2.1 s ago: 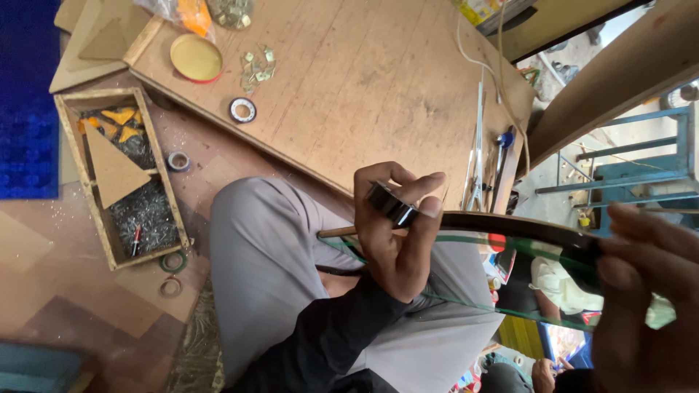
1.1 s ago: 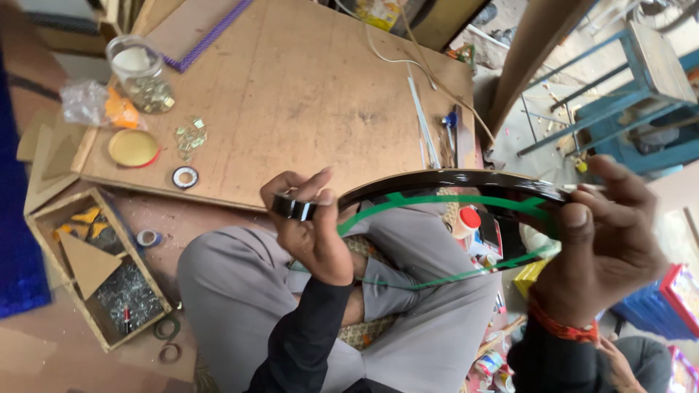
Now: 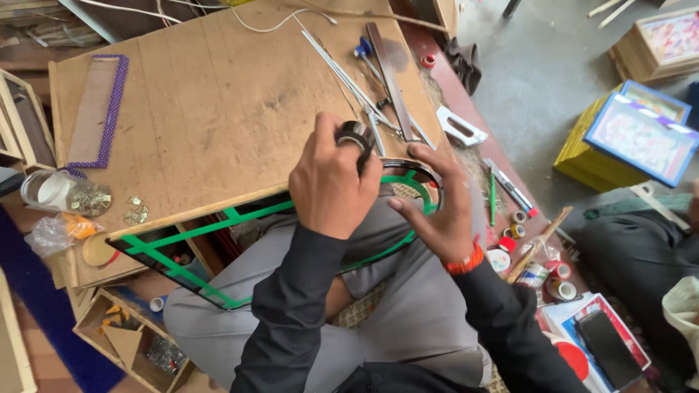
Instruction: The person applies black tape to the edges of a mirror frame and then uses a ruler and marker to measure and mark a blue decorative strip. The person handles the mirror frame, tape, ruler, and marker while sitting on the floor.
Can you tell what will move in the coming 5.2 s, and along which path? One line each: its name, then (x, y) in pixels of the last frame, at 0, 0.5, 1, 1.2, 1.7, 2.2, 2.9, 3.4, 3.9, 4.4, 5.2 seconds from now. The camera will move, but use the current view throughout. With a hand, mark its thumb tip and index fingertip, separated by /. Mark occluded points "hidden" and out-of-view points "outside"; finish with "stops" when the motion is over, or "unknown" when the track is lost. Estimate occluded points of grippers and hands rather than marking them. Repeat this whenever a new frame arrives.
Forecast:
arched mirror frame with green border: (289, 238) (294, 235) (296, 246) (290, 248) (289, 253) (293, 248) (260, 252) (264, 252) (272, 248) (250, 256) (236, 264)
black tape roll: (354, 140) (273, 161) (286, 205) (293, 206) (298, 208) (295, 186) (133, 229) (51, 266) (65, 261) (56, 274) (78, 253)
left hand: (374, 155)/(360, 148) (302, 161)/(291, 157) (312, 201)/(300, 188) (314, 201)/(304, 205) (321, 205)/(308, 193) (317, 185)/(303, 182) (176, 205)/(135, 177) (120, 234)/(26, 237) (124, 228)/(40, 234) (109, 242)/(45, 233) (83, 251)/(75, 213)
right hand: (396, 198)/(426, 155) (373, 197)/(388, 162) (381, 212)/(400, 182) (375, 218)/(385, 186) (347, 208)/(347, 199) (419, 179)/(423, 173) (345, 183)/(341, 182) (361, 168)/(361, 164) (378, 166)/(384, 161) (291, 200)/(296, 169) (120, 219)/(121, 207)

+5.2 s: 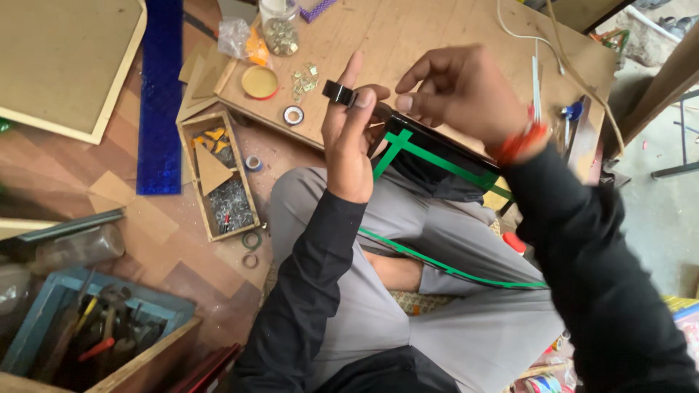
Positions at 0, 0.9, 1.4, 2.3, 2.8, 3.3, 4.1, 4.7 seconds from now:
arched mirror frame with green border: (453, 207) (483, 219) (483, 232) (468, 232) (503, 213) (483, 220) (472, 215) (490, 217)
black tape roll: (341, 94) (340, 96) (324, 129) (309, 137) (338, 120) (333, 114) (354, 95) (339, 130)
thin white strip: hidden hidden hidden hidden (535, 148) (455, 30) (546, 123) (546, 123)
left hand: (366, 100)/(356, 61) (400, 112)/(353, 56) (382, 141)/(333, 88) (355, 163)/(307, 105) (372, 133)/(344, 85) (349, 112)/(344, 72) (393, 140)/(389, 67) (402, 137)/(367, 89)
right hand: (404, 100)/(406, 90) (583, 229)/(593, 206) (516, 227)/(526, 222) (531, 185)/(532, 172) (523, 172)/(532, 159) (439, 83)/(438, 51) (532, 132)/(522, 117) (579, 279)/(580, 252)

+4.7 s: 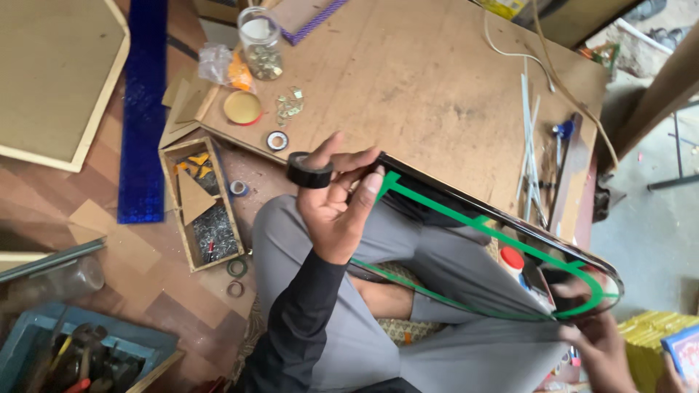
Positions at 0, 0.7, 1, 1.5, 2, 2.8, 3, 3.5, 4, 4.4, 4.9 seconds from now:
arched mirror frame with green border: (475, 251) (501, 237) (464, 239) (496, 251) (505, 259) (515, 259) (507, 255) (494, 253) (502, 247) (478, 240) (457, 246)
black tape roll: (310, 170) (269, 174) (340, 111) (518, 206) (524, 212) (595, 269) (563, 271) (556, 280) (557, 267) (553, 277) (511, 275)
left hand: (377, 176)/(338, 128) (300, 159)/(283, 150) (353, 137)/(376, 110) (534, 242)/(514, 216) (527, 237)/(533, 199) (537, 231)/(512, 228) (523, 237)/(503, 236) (538, 248)/(530, 217) (516, 256)/(544, 239) (502, 248)/(505, 225) (481, 253)/(478, 224)
right hand: (571, 310)/(572, 280) (620, 278)/(641, 258) (480, 231)/(523, 196) (546, 243)/(537, 225) (547, 238)/(534, 212) (586, 288)/(591, 283) (566, 281)/(553, 284) (546, 277)/(546, 288) (550, 257)/(546, 275) (539, 264)/(546, 284) (503, 264)/(500, 277)

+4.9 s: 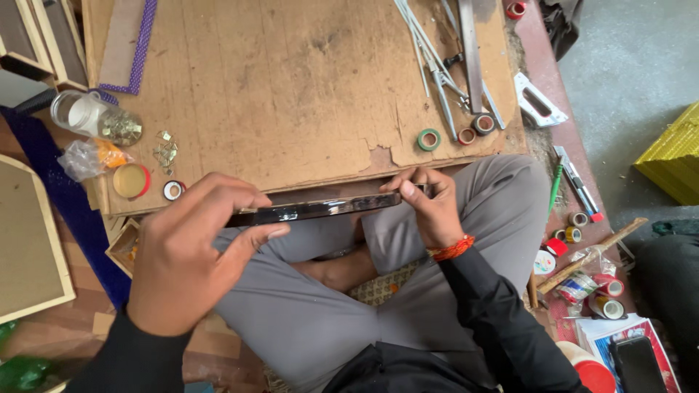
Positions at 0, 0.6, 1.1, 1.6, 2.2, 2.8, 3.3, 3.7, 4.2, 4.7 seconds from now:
arched mirror frame with green border: (306, 212) (301, 194) (287, 186) (244, 190) (285, 204) (317, 193) (312, 194) (313, 191) (304, 204) (290, 189)
black tape roll: (419, 190) (423, 179) (408, 176) (301, 134) (248, 181) (461, 153) (463, 155) (455, 153) (439, 174) (414, 140)
left hand: (280, 227)/(256, 202) (406, 209)/(398, 184) (347, 189)/(348, 184) (91, 188)/(70, 170) (226, 220)/(179, 194) (243, 233)/(212, 200) (308, 229)/(293, 187) (413, 183)/(424, 145) (378, 198)/(385, 174) (176, 218)/(164, 205)
right hand: (403, 185)/(413, 196) (403, 177)/(417, 183) (379, 188)/(404, 180) (274, 163)/(291, 134) (226, 202)/(246, 183) (434, 152)/(461, 159) (434, 155)/(460, 161) (474, 138)/(449, 140) (410, 191)/(437, 181) (381, 159)/(408, 141)

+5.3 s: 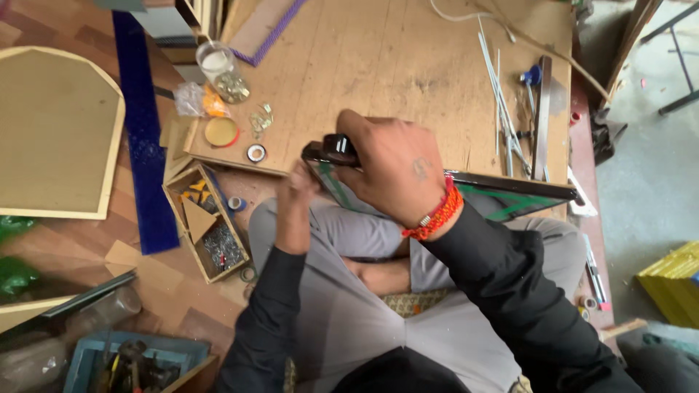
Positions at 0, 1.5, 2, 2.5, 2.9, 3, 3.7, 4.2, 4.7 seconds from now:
arched mirror frame with green border: (437, 191) (447, 206) (421, 197) (415, 171) (417, 171) (411, 167) (387, 190) (371, 189) (379, 190)
black tape roll: (340, 150) (623, 240) (571, 227) (549, 184) (545, 153) (545, 148) (290, 144) (462, 174) (505, 200)
left hand: (305, 177)/(320, 162) (437, 182)/(438, 125) (557, 225)/(566, 201) (504, 174)/(519, 153) (311, 136)/(309, 122) (305, 132)/(301, 118) (261, 149)/(276, 138) (269, 144)/(272, 146) (260, 149)/(264, 154)
right hand: (333, 167)/(349, 142) (587, 226)/(609, 260) (615, 232)/(560, 227) (498, 194)/(536, 194) (498, 161)/(529, 166) (496, 154)/(527, 165) (283, 159)/(290, 140) (439, 168)/(441, 176) (482, 196)/(497, 206)

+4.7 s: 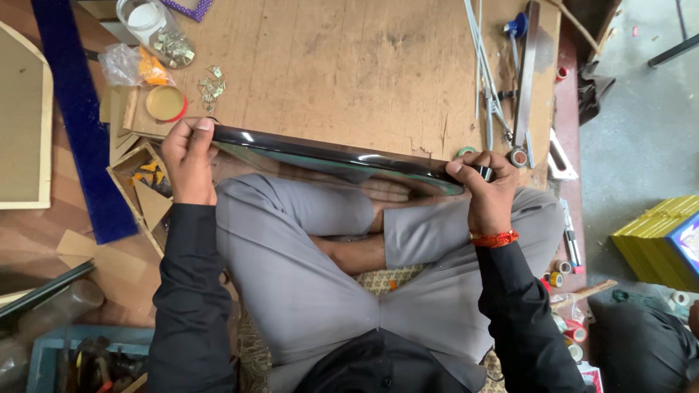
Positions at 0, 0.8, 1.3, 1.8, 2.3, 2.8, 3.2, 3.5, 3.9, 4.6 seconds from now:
arched mirror frame with green border: (344, 166) (330, 163) (332, 166) (338, 175) (438, 189) (454, 194) (453, 198) (444, 199) (427, 187) (278, 159)
black tape roll: (479, 172) (474, 175) (465, 174) (464, 172) (543, 198) (665, 226) (648, 249) (621, 253) (584, 193) (282, 124)
left hand: (206, 124)/(211, 130) (432, 169)/(434, 158) (400, 180)/(405, 164) (217, 162)/(211, 141) (388, 190)/(382, 156) (451, 200)/(424, 176) (454, 202)/(428, 178) (452, 202)/(427, 178) (361, 157)/(334, 131) (280, 125)/(192, 57)
right hand: (455, 169)/(471, 180) (446, 169)/(463, 177) (434, 183)/(454, 176) (429, 176)/(452, 176) (489, 203)/(529, 188) (609, 206)/(629, 234) (614, 228)/(644, 265) (589, 235)/(614, 262) (533, 168)/(584, 191) (305, 106)/(280, 111)

